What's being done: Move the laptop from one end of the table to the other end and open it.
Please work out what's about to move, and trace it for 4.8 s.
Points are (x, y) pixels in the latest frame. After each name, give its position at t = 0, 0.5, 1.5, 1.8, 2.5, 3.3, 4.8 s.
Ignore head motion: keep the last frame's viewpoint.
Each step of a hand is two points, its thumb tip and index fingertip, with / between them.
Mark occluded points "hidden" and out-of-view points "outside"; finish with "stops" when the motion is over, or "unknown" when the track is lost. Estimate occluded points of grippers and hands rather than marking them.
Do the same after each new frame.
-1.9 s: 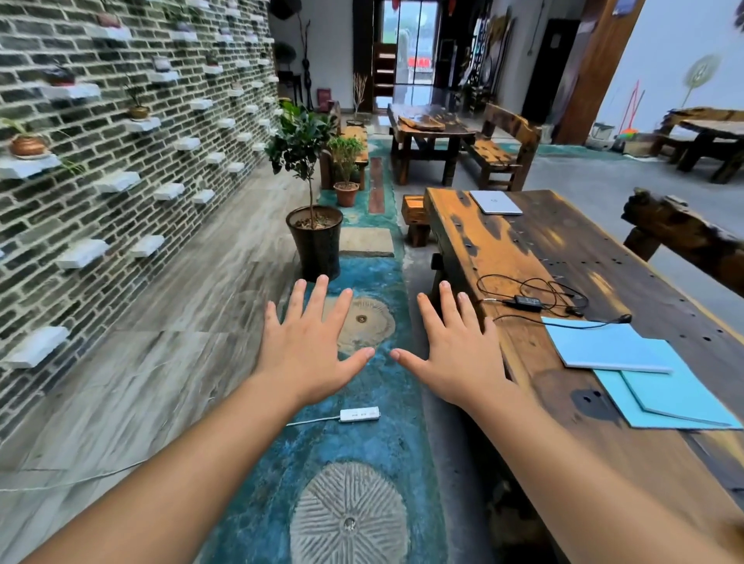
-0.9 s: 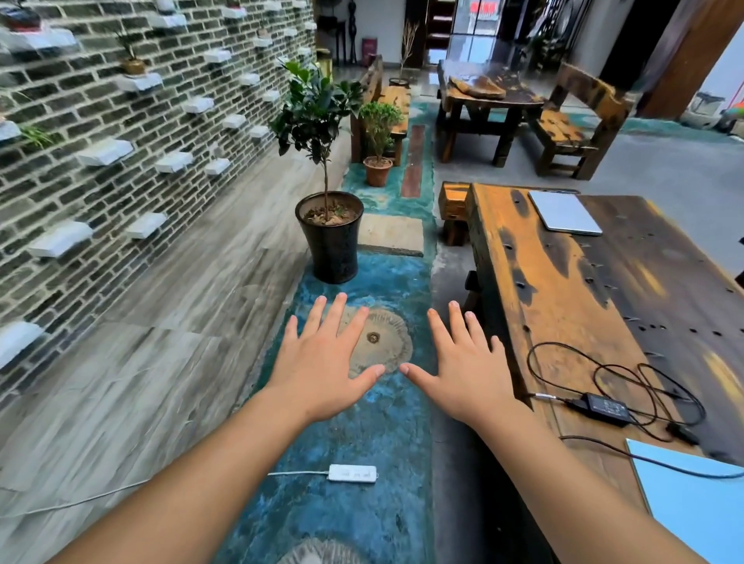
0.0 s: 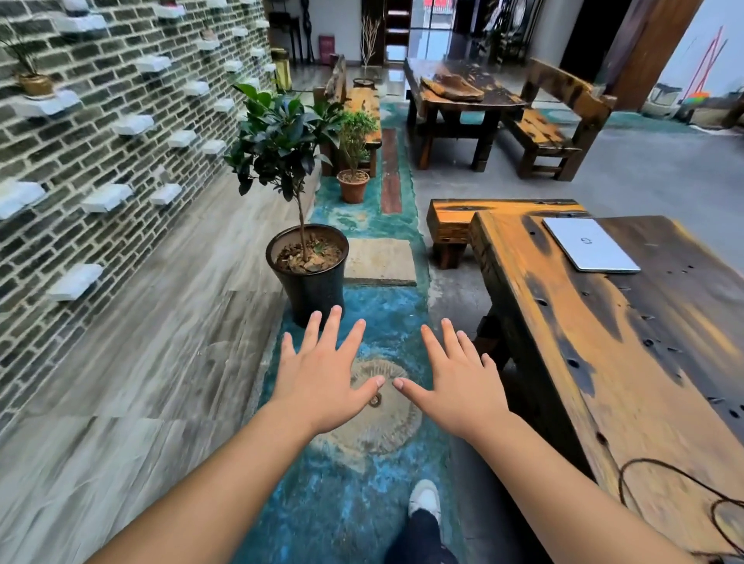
left hand: (382, 375)/(361, 314) (425, 258)/(403, 231) (405, 178)/(401, 169) (434, 179)/(436, 169) (517, 188)/(528, 187) (554, 197)/(568, 204) (584, 229)/(574, 219)
right hand: (396, 377)/(424, 321) (433, 257)/(444, 232) (414, 190)/(433, 182) (444, 189)/(467, 188) (526, 212)/(554, 219) (554, 215)/(582, 228) (603, 251)/(625, 276)

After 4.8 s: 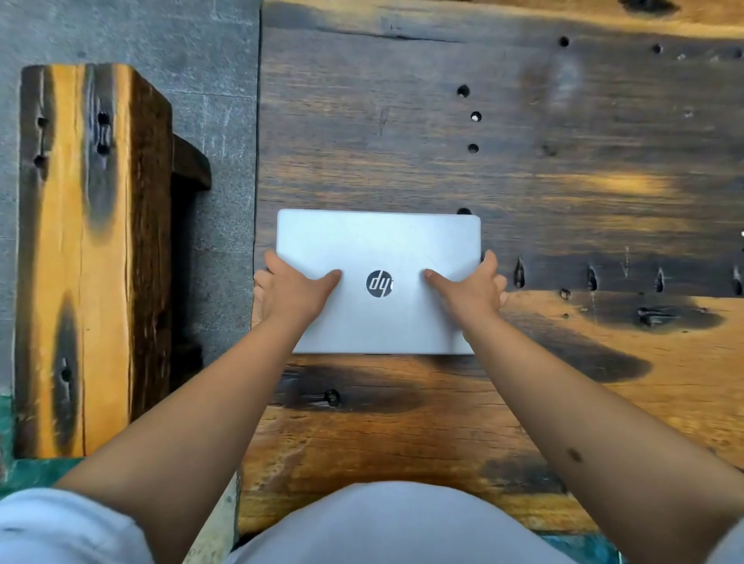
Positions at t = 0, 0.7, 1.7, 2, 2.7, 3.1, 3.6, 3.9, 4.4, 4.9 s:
silver HP laptop: (379, 283) (395, 321) (450, 547) outside outside outside outside outside outside outside
left hand: (338, 270)/(271, 256) (335, 306)/(278, 291) (394, 533)/(356, 417) outside/(479, 537) outside outside outside outside outside outside
right hand: (424, 269)/(488, 253) (466, 320)/(475, 295) outside outside outside outside outside outside outside outside

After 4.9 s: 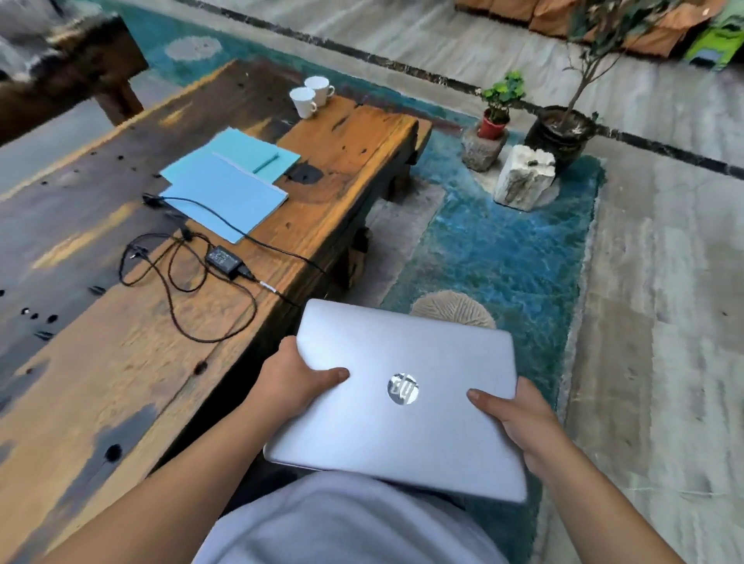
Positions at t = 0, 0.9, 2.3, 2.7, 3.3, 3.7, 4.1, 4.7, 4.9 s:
silver HP laptop: (402, 394) (117, 393) (66, 346) (61, 347) (71, 343) (72, 348) (71, 348) (56, 344) (53, 342)
left hand: (347, 366)/(305, 346) (32, 432)/outside (6, 376)/outside (9, 374)/outside (20, 372)/outside (22, 376)/outside (20, 386)/outside (16, 429)/(22, 430) (8, 421)/(14, 433)
right hand: (468, 396)/(471, 380) (163, 340)/(168, 326) (96, 304)/(108, 295) (88, 305)/(114, 283) (100, 306)/(127, 286) (105, 309)/(132, 288) (112, 316)/(132, 288) (131, 310)/(148, 303) (126, 308)/(149, 297)

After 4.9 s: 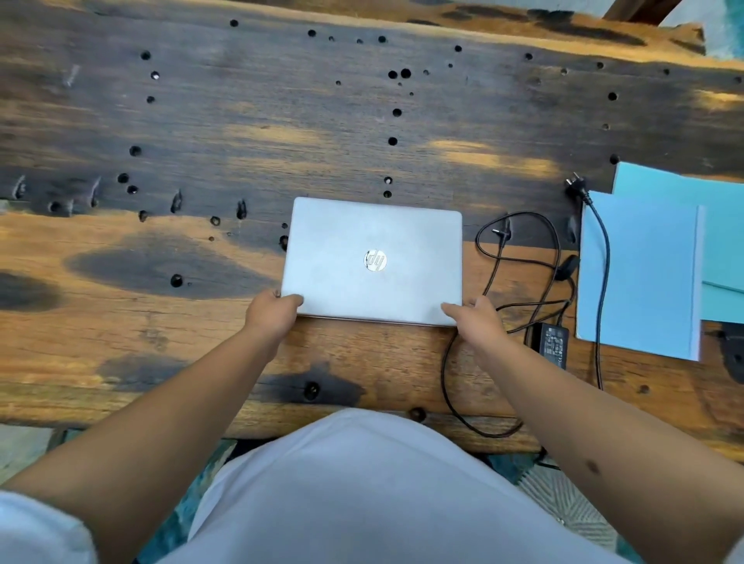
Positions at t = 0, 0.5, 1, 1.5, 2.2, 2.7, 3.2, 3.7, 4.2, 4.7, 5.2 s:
silver HP laptop: (374, 261) (374, 260) (376, 261) (376, 261) (377, 260) (380, 262) (374, 241) (376, 220) (376, 216) stops
left hand: (297, 293)/(290, 295) (289, 286)/(296, 292) (279, 317)/(288, 291) (326, 325)/(329, 334) (342, 312)/(345, 333) (343, 310)/(345, 333) (343, 313)/(345, 335) (343, 316)/(342, 337) (343, 316)/(343, 338) (343, 309)/(343, 337) (412, 330)/(387, 277)
right hand: (441, 302)/(461, 299) (406, 326)/(434, 287) (373, 308)/(367, 291) (375, 310)/(368, 301) (376, 309)/(374, 299) (382, 274)/(379, 270) (385, 165)/(388, 162) (386, 87)/(406, 94) (386, 71)/(400, 77) (409, 110)/(421, 85) (466, 319)/(493, 295)

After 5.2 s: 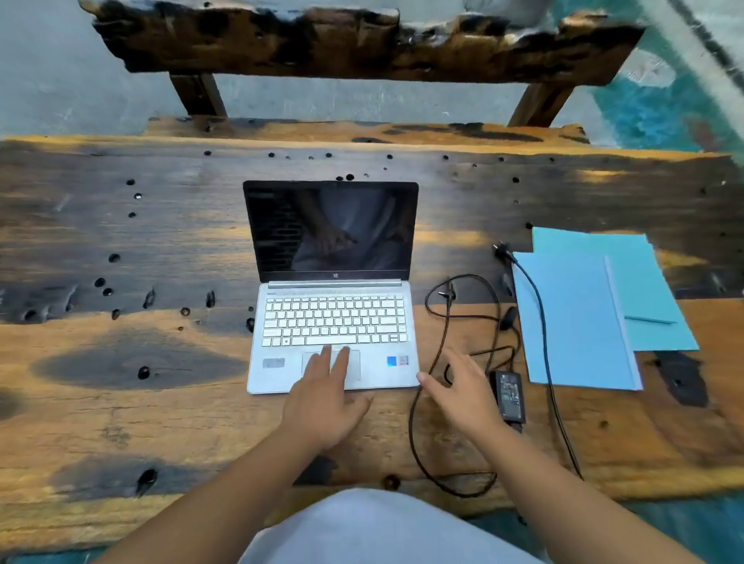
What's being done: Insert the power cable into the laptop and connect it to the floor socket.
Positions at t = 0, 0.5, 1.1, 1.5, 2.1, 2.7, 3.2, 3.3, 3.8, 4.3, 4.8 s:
black power cable with adapter: (508, 397) (508, 397) (505, 405) (505, 411) (495, 414) (498, 413) (502, 408) (502, 407) (511, 395) stops
left hand: (369, 389)/(343, 343) (430, 378)/(411, 328) (417, 322)/(403, 285) (407, 323)/(397, 291) (409, 316)/(396, 290) (410, 314)/(395, 290) (409, 315)/(396, 291) (409, 315)/(396, 291) (412, 319)/(398, 290) (399, 355)/(377, 314) (358, 413)/(340, 356)
right hand: (418, 372)/(442, 348) (447, 367)/(463, 341) (450, 295)/(454, 292) (446, 297)/(447, 296) (421, 294)/(419, 294) (419, 290)/(419, 291) (417, 290)/(414, 288) (418, 290)/(413, 285) (423, 309)/(424, 290) (424, 359)/(437, 316) (400, 427)/(423, 371)

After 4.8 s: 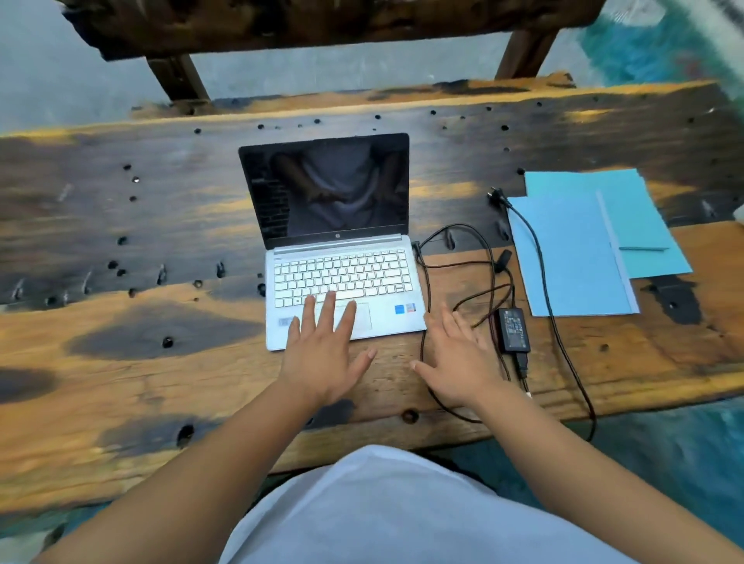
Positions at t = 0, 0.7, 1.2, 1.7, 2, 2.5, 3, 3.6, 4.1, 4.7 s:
black power cable with adapter: (511, 330) (511, 330) (511, 330) (511, 330) (511, 330) (513, 327) (540, 317) (560, 365) (544, 360) (564, 388)
left hand: (373, 344)/(350, 299) (451, 358)/(434, 301) (545, 299)/(520, 256) (541, 239)/(516, 213) (530, 221)/(507, 223) (508, 210)/(513, 215) (539, 240)/(546, 248) (586, 343)/(583, 357) outside outside
right hand: (412, 357)/(429, 307) (484, 389)/(511, 342) (561, 329)/(579, 290) (546, 253)/(556, 228) (525, 225)/(533, 220) (525, 222)/(525, 228) (554, 258)/(566, 271) (591, 374)/(594, 390) outside outside

